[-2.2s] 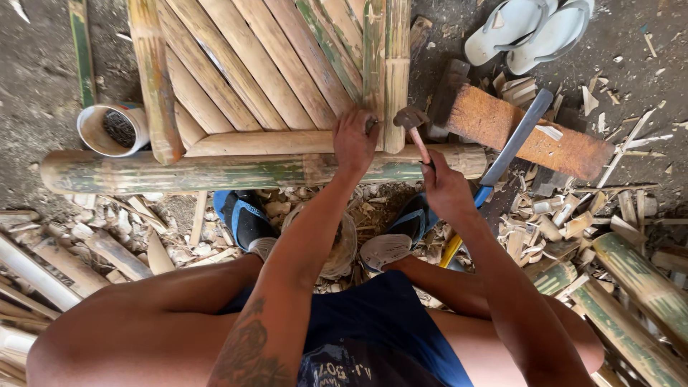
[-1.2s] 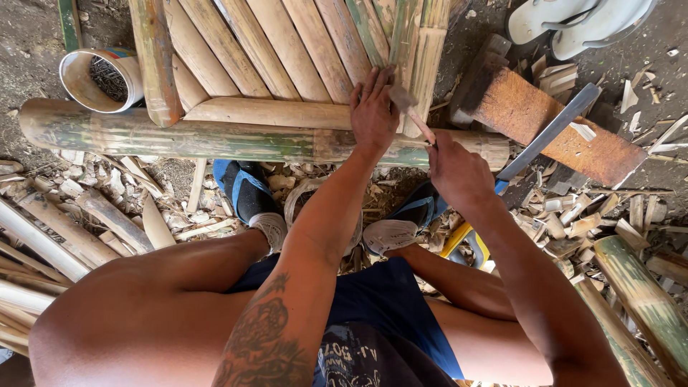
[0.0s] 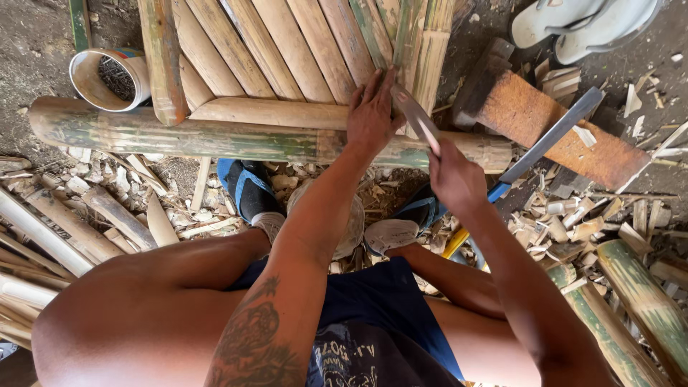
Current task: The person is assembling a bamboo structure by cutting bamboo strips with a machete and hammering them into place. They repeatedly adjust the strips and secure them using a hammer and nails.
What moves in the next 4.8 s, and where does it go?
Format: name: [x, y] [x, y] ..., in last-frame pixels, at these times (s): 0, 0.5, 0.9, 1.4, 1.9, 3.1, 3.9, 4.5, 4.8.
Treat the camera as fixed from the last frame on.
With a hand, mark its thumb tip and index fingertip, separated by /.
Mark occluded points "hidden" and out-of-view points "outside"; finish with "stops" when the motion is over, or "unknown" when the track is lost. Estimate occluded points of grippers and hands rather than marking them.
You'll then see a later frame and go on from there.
claw hammer: [428, 133] [438, 115] [430, 134] [432, 131] [397, 92] [414, 102] stops
pointed bamboo strip: [160, 224] [160, 224] [160, 224] [160, 224] hidden [147, 254] [172, 5] outside outside
left hand: [405, 120]/[392, 66] [400, 132]/[393, 63] [394, 137]/[393, 66] [383, 133]/[386, 73] [307, 109]/[297, 83] [183, 237]/[148, 222] [180, 33]/[209, 11] [210, 7]/outside [212, 4]/outside
right hand: [432, 149]/[440, 137] [435, 139]/[448, 135] [434, 146]/[444, 143] [433, 158]/[444, 150] [385, 135]/[391, 115] [175, 194]/[165, 184] [213, 71]/[218, 70] [214, 83]/[218, 81] [283, 57]/[283, 57]

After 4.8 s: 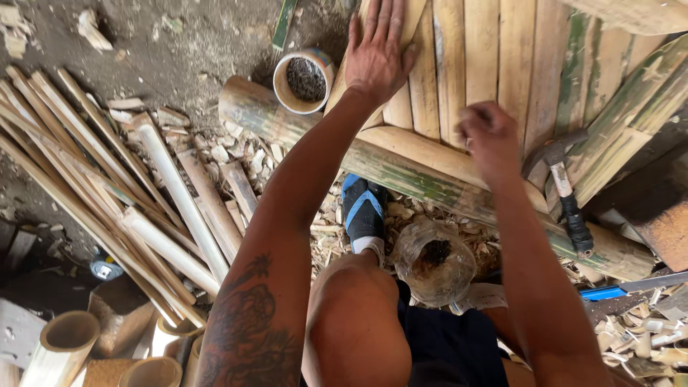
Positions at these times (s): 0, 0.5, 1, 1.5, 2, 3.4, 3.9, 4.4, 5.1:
machete with blue handle: [650, 284] [650, 284] [650, 284] [673, 259] outside [532, 98] [516, 83] [505, 62] outside
pointed bamboo strip: [409, 22] [397, 48] [411, 29] outside [593, 188] hidden [405, 38] outside outside
left hand: [416, 44]/outside [415, 45]/outside [420, 41]/outside outside/[661, 103] [601, 191]/[570, 165] [403, 41]/[394, 46] [415, 47]/[388, 8] unknown
right hand: [464, 115]/[463, 114] [502, 127]/[500, 127] [628, 162]/[642, 152] [581, 274]/[615, 282] [635, 297]/[660, 305] [517, 146]/[527, 140] [494, 143]/[503, 143] [492, 143]/[500, 134] outside

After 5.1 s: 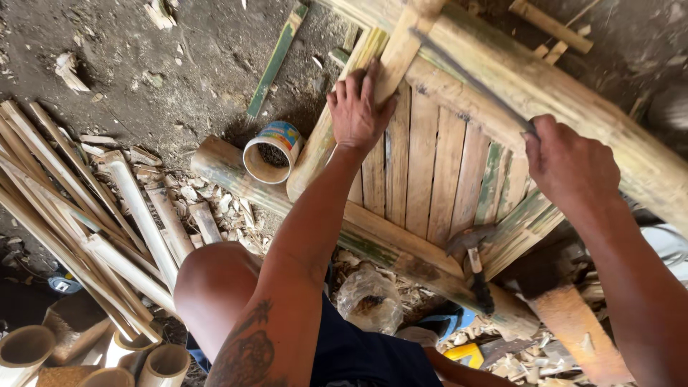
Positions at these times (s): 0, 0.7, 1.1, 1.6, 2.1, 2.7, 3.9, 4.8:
machete with blue handle: [478, 86] [561, 146] [628, 256] [609, 347] [578, 304] [606, 313] [586, 302] [609, 375]
pointed bamboo strip: [396, 59] [394, 62] [502, 145] [529, 294] [528, 298] [510, 312] [522, 324] [505, 348]
left hand: [395, 99]/[371, 58] [395, 101]/[371, 59] [467, 179]/[472, 140] [514, 302]/[512, 284] [507, 312]/[504, 293] [494, 319]/[494, 305] [505, 346]/[509, 316] [532, 349]/[508, 340]
right hand: [526, 140]/[541, 137] [588, 172]/[603, 173] [588, 304]/[604, 308] [563, 362]/[578, 365] [542, 330]/[548, 333] [565, 342]/[583, 346] [548, 334]/[563, 339] [547, 371]/[568, 381]

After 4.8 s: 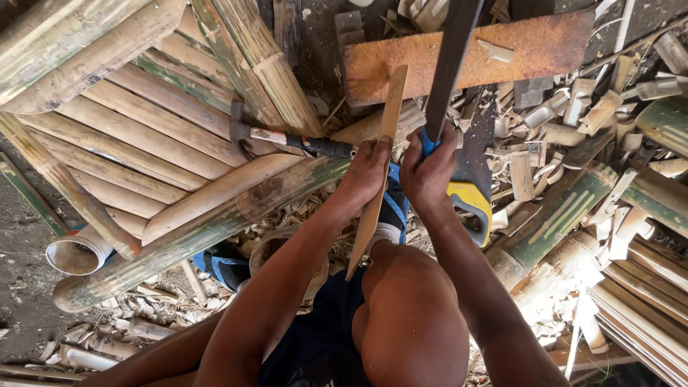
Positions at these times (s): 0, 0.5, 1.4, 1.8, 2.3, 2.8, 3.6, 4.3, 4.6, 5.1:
machete with blue handle: [449, 65] [482, 74] [417, 63] [403, 68] [401, 66] [401, 63] [399, 64] [433, 75] [434, 69] [446, 72]
pointed bamboo strip: [381, 167] [385, 170] [368, 177] [361, 174] [356, 171] [358, 164] [371, 172] [362, 173] [356, 172] [356, 174]
left hand: [385, 138]/[387, 156] [388, 132]/[393, 153] [383, 140]/[376, 150] [376, 140]/[367, 150] [370, 141]/[361, 147] [373, 144]/[359, 142] [377, 138]/[377, 149] [371, 141]/[369, 154] [369, 142]/[364, 150] [368, 142]/[364, 151]
right hand: [414, 137]/[437, 120] [423, 142]/[437, 131] [417, 130]/[430, 122] [407, 125]/[419, 114] [406, 119]/[418, 112] [405, 122]/[417, 113] [409, 122]/[423, 116] [415, 126]/[432, 118] [422, 126]/[437, 117] [421, 132]/[437, 122]

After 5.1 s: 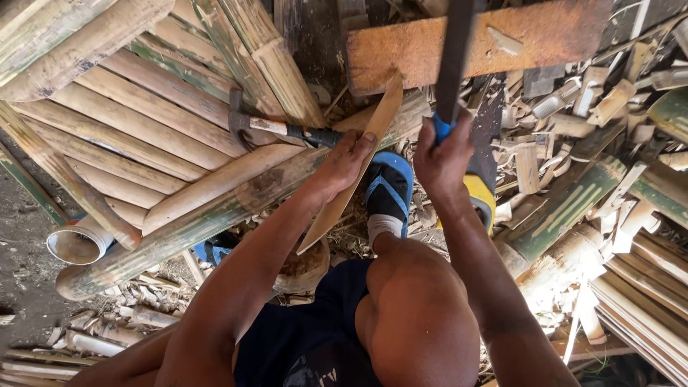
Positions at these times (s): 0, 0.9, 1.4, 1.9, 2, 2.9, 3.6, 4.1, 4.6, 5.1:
machete with blue handle: [454, 62] [386, 76] [401, 45] [236, 81] [224, 87] [167, 112] [168, 113] [166, 120] [330, 48] [422, 64]
pointed bamboo strip: [358, 167] [311, 132] [265, 108] [80, 160] [86, 156] [112, 171] [94, 162] [123, 185] [194, 144] [289, 88]
left hand: [370, 135]/[366, 143] [344, 144]/[330, 115] [268, 122]/[245, 72] [97, 148]/[48, 156] [99, 147]/[53, 156] [140, 176]/[88, 162] [114, 168]/[76, 165] [114, 186]/[123, 164] [196, 128]/[201, 99] [339, 87]/[339, 77]
right hand: [425, 125]/[442, 115] [410, 146]/[420, 138] [419, 103]/[436, 99] [293, 121]/[309, 105] [280, 119]/[294, 101] [206, 142]/[213, 131] [210, 146]/[218, 134] [203, 152]/[211, 143] [362, 101]/[364, 83] [432, 110]/[437, 103]

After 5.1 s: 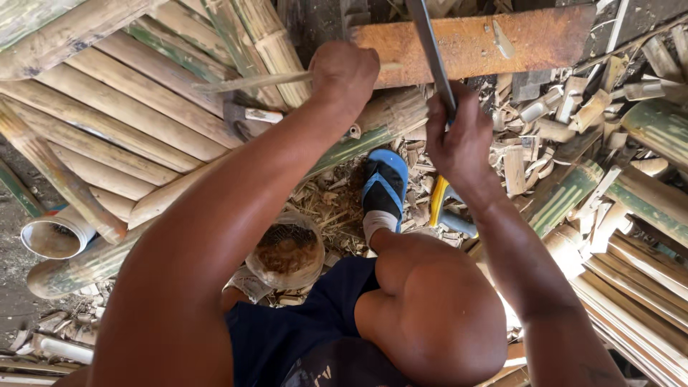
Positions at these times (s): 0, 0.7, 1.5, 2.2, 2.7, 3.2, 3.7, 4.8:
machete with blue handle: [432, 56] [403, 46] [403, 44] [435, 39] [408, 42] [390, 48] [413, 30] [418, 84]
pointed bamboo strip: [296, 77] [300, 76] [286, 63] [268, 55] [271, 59] [353, 82] [159, 128] [94, 156]
left hand: [345, 79]/[346, 69] [341, 81]/[340, 69] [344, 59]/[344, 49] [321, 56]/[320, 49] [322, 58]/[321, 53] [351, 102]/[338, 92] [184, 134]/[193, 117] [122, 174]/[72, 141]
right hand: [440, 102]/[446, 95] [422, 89]/[429, 80] [415, 79]/[421, 77] [420, 60]/[424, 58] [410, 72]/[419, 66] [382, 96]/[383, 104] [406, 89]/[414, 92] [408, 91]/[409, 101]

